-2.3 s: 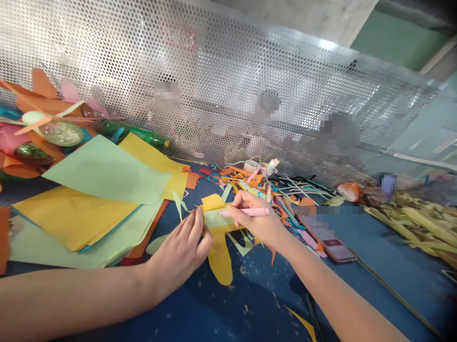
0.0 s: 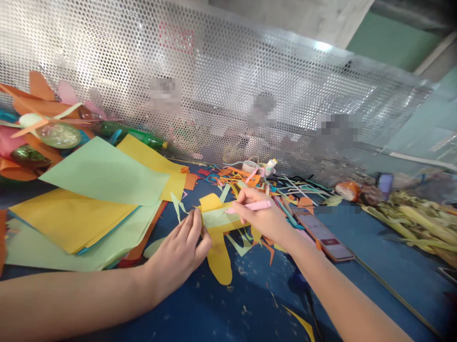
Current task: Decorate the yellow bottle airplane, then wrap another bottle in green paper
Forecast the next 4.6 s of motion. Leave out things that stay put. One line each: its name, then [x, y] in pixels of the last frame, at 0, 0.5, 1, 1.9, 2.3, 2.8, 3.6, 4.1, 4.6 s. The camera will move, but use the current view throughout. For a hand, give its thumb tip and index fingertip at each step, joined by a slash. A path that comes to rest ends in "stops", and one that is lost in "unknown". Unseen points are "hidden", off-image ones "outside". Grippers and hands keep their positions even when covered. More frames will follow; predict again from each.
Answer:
pink pen: [248, 207] [250, 211] [253, 205] [256, 202] [254, 206] [259, 203] [247, 209] [237, 216] [236, 217]
right hand: [234, 204]/[241, 211] [236, 212]/[242, 216] [240, 204]/[246, 210] [243, 199]/[249, 205] [241, 205]/[248, 212] [247, 204]/[254, 208] [230, 201]/[234, 204] [221, 209]/[232, 216] [220, 209]/[231, 217]

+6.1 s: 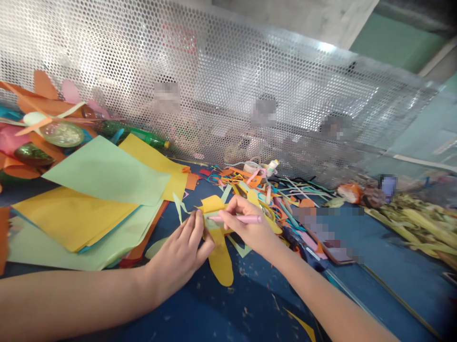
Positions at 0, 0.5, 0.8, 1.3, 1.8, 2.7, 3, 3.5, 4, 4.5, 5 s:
right hand: [220, 212]/[229, 219] [221, 212]/[230, 219] [221, 213]/[230, 219] [223, 211]/[233, 219] [223, 212]/[232, 219] [223, 213]/[233, 220] [223, 210]/[233, 218] [224, 210]/[233, 218] [225, 208]/[235, 217] [225, 208]/[235, 216] [229, 208]/[238, 216]

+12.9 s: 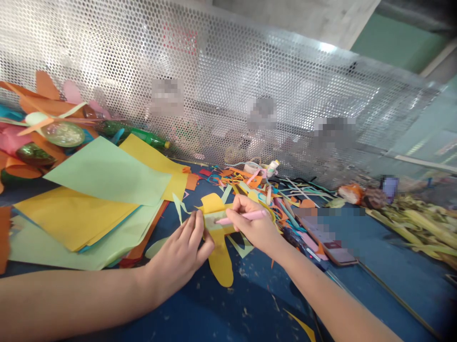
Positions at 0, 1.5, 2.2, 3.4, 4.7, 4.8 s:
pink pen: [241, 218] [259, 205] [261, 198] [244, 211] stops
right hand: [227, 211]/[237, 218] [244, 194]/[246, 203] [253, 186]/[256, 196] [233, 201]/[242, 212] stops

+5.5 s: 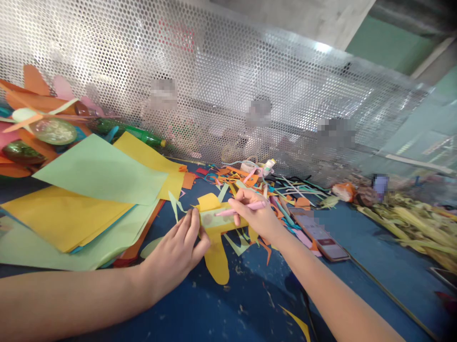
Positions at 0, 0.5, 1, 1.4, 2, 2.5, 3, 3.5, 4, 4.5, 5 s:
pink pen: [241, 210] [243, 208] [243, 207] [247, 215] [248, 219] [247, 219] [248, 220] [247, 218] [244, 220] stops
right hand: [229, 200]/[237, 209] [232, 199]/[241, 211] [233, 198]/[241, 210] [236, 206]/[244, 215] [238, 208]/[245, 219] [237, 208]/[245, 220] [236, 209]/[243, 219] [238, 207]/[245, 218] [234, 210]/[240, 219] stops

